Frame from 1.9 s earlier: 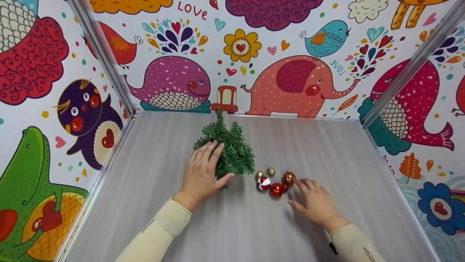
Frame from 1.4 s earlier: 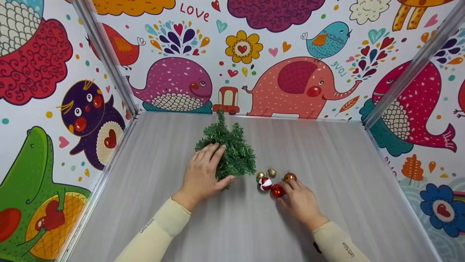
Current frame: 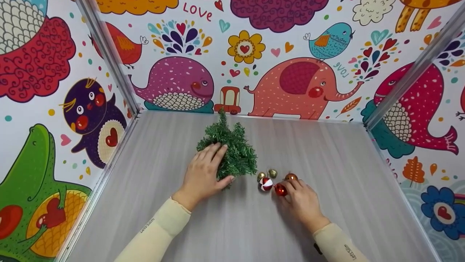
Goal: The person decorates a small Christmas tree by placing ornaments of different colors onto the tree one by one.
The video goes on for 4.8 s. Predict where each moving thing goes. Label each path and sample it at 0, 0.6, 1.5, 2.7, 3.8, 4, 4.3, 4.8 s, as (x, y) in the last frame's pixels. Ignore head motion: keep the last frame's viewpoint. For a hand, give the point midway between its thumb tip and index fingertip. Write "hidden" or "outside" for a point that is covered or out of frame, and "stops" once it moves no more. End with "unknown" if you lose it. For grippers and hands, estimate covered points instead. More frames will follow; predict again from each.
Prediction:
shiny bright red ball ornament: (280, 189) (274, 186) (251, 183) (247, 182) (245, 184) (246, 185) (242, 189) (229, 190)
right hand: (280, 194) (275, 190) (254, 187) (249, 185) (248, 187) (248, 188) (245, 192) (244, 187)

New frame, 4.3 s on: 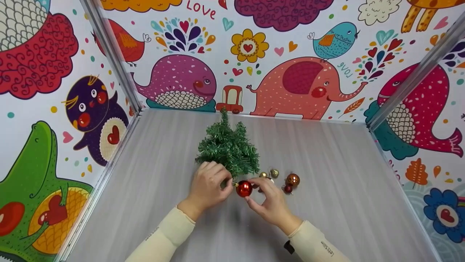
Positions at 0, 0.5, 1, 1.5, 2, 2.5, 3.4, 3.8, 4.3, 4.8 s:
shiny bright red ball ornament: (244, 188) (231, 190) (233, 192) (236, 188) (238, 183) (235, 183) stops
left hand: (229, 182) (229, 181) (231, 182) (228, 181) (228, 175) (228, 173) (227, 177) (227, 176) (231, 166) (232, 166)
right hand: (247, 192) (246, 187) (237, 186) (238, 184) (240, 177) (240, 175) (240, 180) (241, 178) (249, 181) (268, 188)

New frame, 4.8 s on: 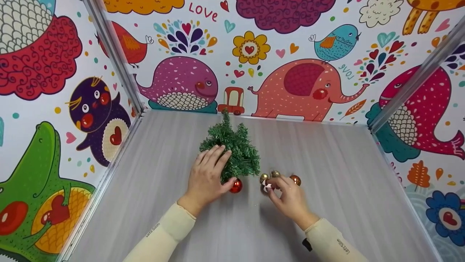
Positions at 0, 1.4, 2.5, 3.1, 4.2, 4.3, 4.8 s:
left hand: (233, 168) (232, 167) (229, 168) (225, 168) (221, 167) stops
right hand: (269, 189) (289, 196) stops

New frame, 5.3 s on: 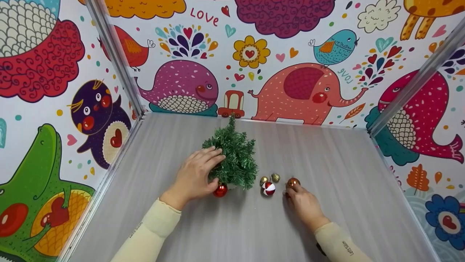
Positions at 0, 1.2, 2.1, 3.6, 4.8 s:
small dark red ball ornament: (288, 194) (269, 187) (257, 186) (245, 189) (247, 197)
left hand: (221, 170) (221, 170) (222, 170) (239, 189) (241, 193)
right hand: (287, 197) (268, 191) (257, 191) (247, 193) (249, 201)

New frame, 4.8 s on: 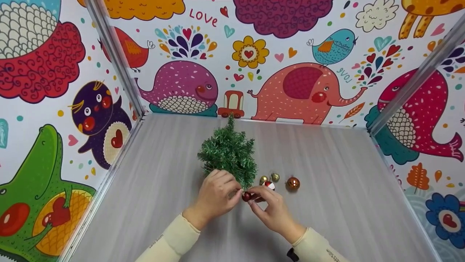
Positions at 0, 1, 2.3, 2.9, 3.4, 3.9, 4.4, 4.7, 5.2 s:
right hand: (248, 200) (247, 200) (254, 189) (254, 193) (254, 189) stops

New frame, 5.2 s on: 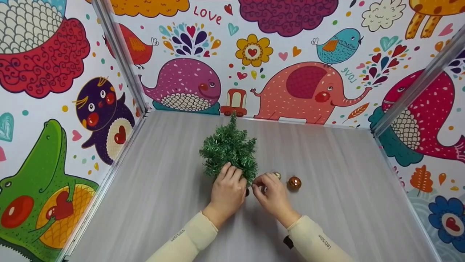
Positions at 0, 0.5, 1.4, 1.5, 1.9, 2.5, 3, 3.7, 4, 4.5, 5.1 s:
left hand: (243, 187) (243, 188) (234, 175) (233, 174) (233, 176) (234, 177) (233, 177) (228, 179) (225, 179) (220, 179) (215, 178)
right hand: (254, 188) (256, 187) (264, 191) (267, 192) (277, 193) (293, 187) stops

